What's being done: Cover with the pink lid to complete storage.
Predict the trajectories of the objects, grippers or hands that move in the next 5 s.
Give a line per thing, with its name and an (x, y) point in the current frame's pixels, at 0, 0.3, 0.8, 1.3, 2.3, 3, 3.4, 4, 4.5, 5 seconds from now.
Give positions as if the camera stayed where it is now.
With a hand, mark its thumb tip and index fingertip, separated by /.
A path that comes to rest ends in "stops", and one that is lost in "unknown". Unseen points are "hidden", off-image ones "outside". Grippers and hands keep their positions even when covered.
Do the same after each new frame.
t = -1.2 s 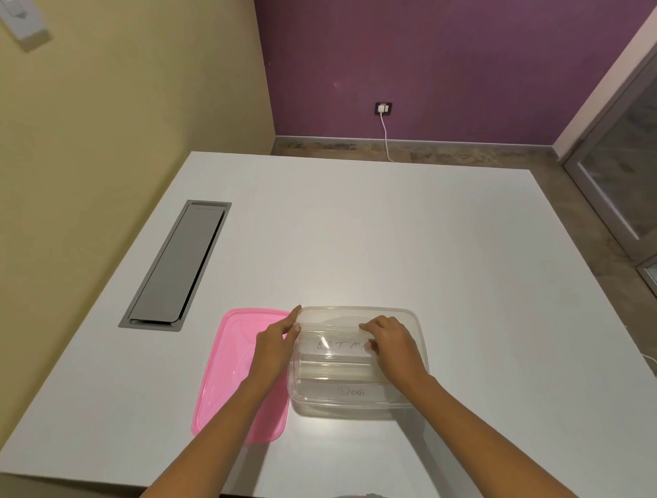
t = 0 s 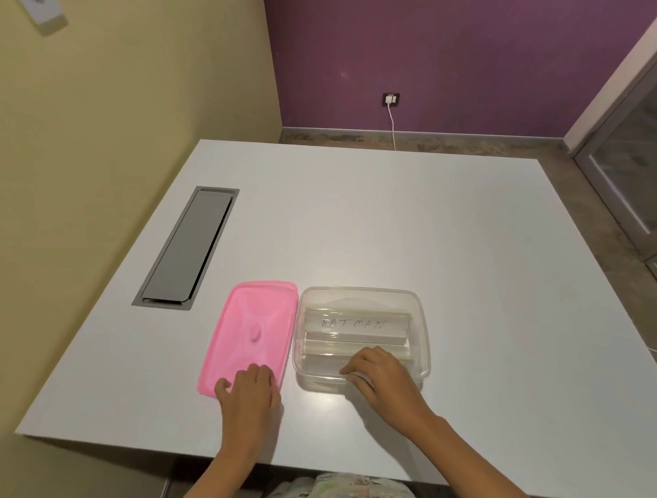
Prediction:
pink plastic lid: (254, 335) (243, 307) (330, 304) (364, 329) stops
left hand: (263, 404)/(270, 394) (187, 328)/(198, 316) (235, 264)/(256, 259) (296, 279)/(305, 279) (308, 293)/(309, 286) (307, 279)/(305, 289) (297, 301)/(300, 296) (304, 302)/(302, 310) (302, 303)/(302, 310) (301, 303)/(297, 312)
right hand: (350, 372)/(341, 369) (367, 342)/(359, 329) (394, 312)/(392, 301) (423, 344)/(422, 353) (408, 285)/(406, 293) (418, 300)/(409, 299) (418, 297)/(409, 297) (419, 295)/(411, 297) (419, 294)/(412, 298) (418, 299)/(424, 311)

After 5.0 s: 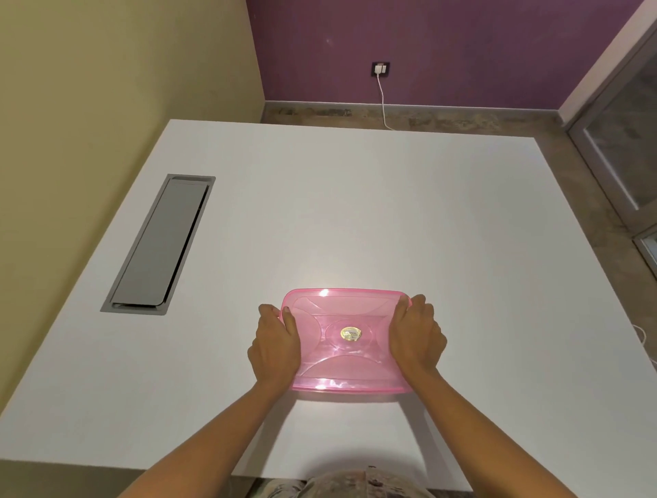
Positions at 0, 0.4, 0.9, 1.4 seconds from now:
left hand: (282, 310)/(278, 319) (282, 310)/(279, 321) (290, 312)/(281, 295) (310, 313)/(296, 279)
right hand: (408, 301)/(414, 312) (415, 312)/(418, 324) (410, 312)/(416, 319) (383, 310)/(399, 280)

